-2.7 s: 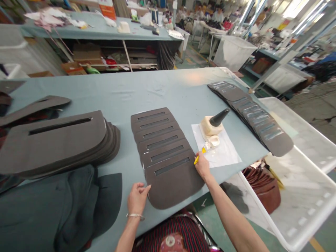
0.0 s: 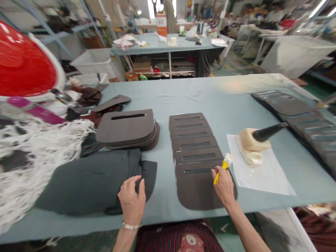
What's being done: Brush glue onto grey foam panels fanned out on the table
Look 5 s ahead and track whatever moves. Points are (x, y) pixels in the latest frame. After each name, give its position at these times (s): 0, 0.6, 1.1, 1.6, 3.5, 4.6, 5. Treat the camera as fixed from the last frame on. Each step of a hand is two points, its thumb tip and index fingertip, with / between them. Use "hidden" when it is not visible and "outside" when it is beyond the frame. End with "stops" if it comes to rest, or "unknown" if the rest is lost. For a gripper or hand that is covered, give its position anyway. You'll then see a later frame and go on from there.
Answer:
yellow-handled glue brush: (223, 169) (156, 170) (203, 177) (243, 183) (248, 155) (139, 102) (141, 124)
dark green fabric piece: (123, 183) (121, 188) (168, 195) (205, 201) (199, 173) stops
left hand: (141, 181)/(138, 176) (115, 184)/(110, 180) (151, 187)/(144, 183) (187, 196)/(182, 182) (138, 153)/(139, 149) (115, 136)/(117, 131) (108, 133)/(114, 130)
right hand: (213, 171)/(214, 169) (148, 177)/(150, 176) (195, 182)/(196, 180) (238, 190)/(233, 186) (242, 151)/(242, 153) (134, 100)/(137, 103) (138, 121)/(140, 126)

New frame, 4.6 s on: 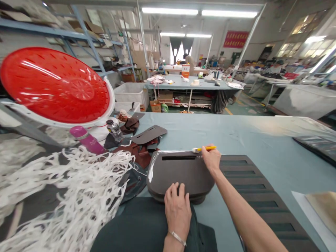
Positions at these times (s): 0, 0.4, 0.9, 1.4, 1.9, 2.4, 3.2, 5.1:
yellow-handled glue brush: (205, 149) (230, 188) (236, 200) (200, 162) (209, 158) (233, 166) (200, 153) outside
grey slotted foam panel: (180, 172) (180, 172) (180, 172) (180, 172) (180, 172) (180, 172) (174, 174) outside
left hand: (184, 193)/(184, 184) (180, 190)/(181, 184) (160, 180)/(161, 172) (169, 182)/(169, 174) (168, 182)/(169, 175) (199, 174)/(201, 171) (200, 179)/(201, 173) outside/(270, 251)
right hand: (201, 146)/(201, 149) (226, 183)/(227, 190) (227, 194)/(226, 196) (196, 159)/(195, 160) (206, 157)/(205, 158) (224, 164)/(221, 163) (204, 151)/(201, 152) outside

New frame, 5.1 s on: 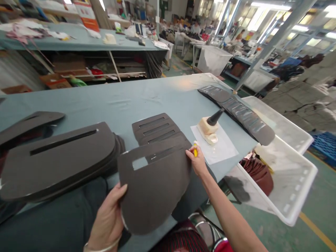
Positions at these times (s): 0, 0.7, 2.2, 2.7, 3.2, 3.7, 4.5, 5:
yellow-handled glue brush: (195, 150) (216, 165) (213, 164) stops
grey slotted foam panel: (155, 182) (188, 189) (191, 192) (190, 194) stops
left hand: (129, 186)/(131, 175) (173, 200)/(164, 200) (170, 202)/(164, 201) (171, 202)/(164, 201) (171, 201)/(164, 201) (171, 202)/(163, 200) (170, 204)/(163, 203) (170, 204)/(163, 203)
right hand: (188, 151)/(191, 151) (210, 168)/(210, 168) (208, 169)/(208, 168) (211, 170)/(208, 168) stops

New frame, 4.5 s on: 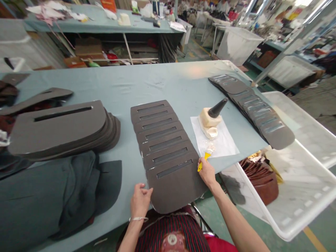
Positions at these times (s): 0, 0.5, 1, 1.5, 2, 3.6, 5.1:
yellow-handled glue brush: (205, 158) (205, 159) (204, 159) (206, 159) (165, 176) (201, 163) (205, 182)
left hand: (151, 188)/(145, 185) (151, 188)/(145, 186) (151, 188)/(145, 186) (153, 191)/(150, 187) (157, 195)/(155, 187) (160, 194)/(156, 187) (149, 185)/(149, 178)
right hand: (200, 165)/(199, 163) (201, 166)/(199, 164) (202, 168)/(199, 164) (196, 163)/(198, 157) (167, 174)/(166, 176) (200, 162)/(198, 163) (196, 179)/(195, 174)

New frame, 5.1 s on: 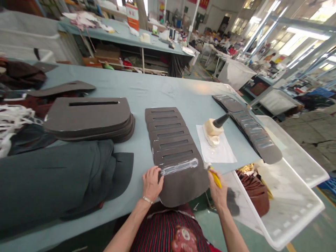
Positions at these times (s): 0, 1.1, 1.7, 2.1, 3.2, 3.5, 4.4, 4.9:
yellow-handled glue brush: (214, 176) (174, 153) (198, 148) (215, 144) (182, 150) (184, 149) (192, 137) (175, 139)
left hand: (162, 176)/(162, 170) (162, 164)/(161, 160) (163, 164)/(162, 160) (164, 162)/(162, 160) (162, 162)/(160, 157) (161, 162)/(161, 159) (159, 152)/(159, 149) (160, 152)/(159, 149)
right hand: (206, 172)/(204, 169) (177, 151)/(175, 153) (196, 148)/(194, 150) (215, 143)/(213, 144) (181, 149)/(180, 150) (185, 150)/(184, 151) (192, 136)/(191, 138) (172, 140)/(170, 140)

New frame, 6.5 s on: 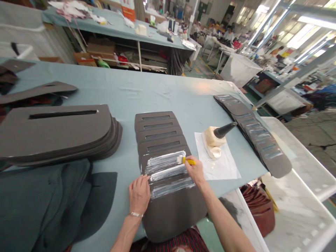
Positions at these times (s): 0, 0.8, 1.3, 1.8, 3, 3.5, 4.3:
yellow-handled glue brush: (187, 161) (157, 163) (161, 178) (193, 171) (182, 183) (197, 181) (201, 170)
left hand: (147, 183)/(150, 178) (145, 176)/(148, 172) (147, 191)/(148, 185) (150, 197)/(149, 189) (151, 205)/(151, 197) (151, 205)/(151, 196) (151, 195)/(150, 186)
right hand: (185, 162)/(183, 162) (161, 163)/(158, 162) (163, 177)/(159, 177) (194, 170)/(194, 171) (182, 185)/(179, 184) (195, 183)/(192, 182) (197, 171)/(194, 171)

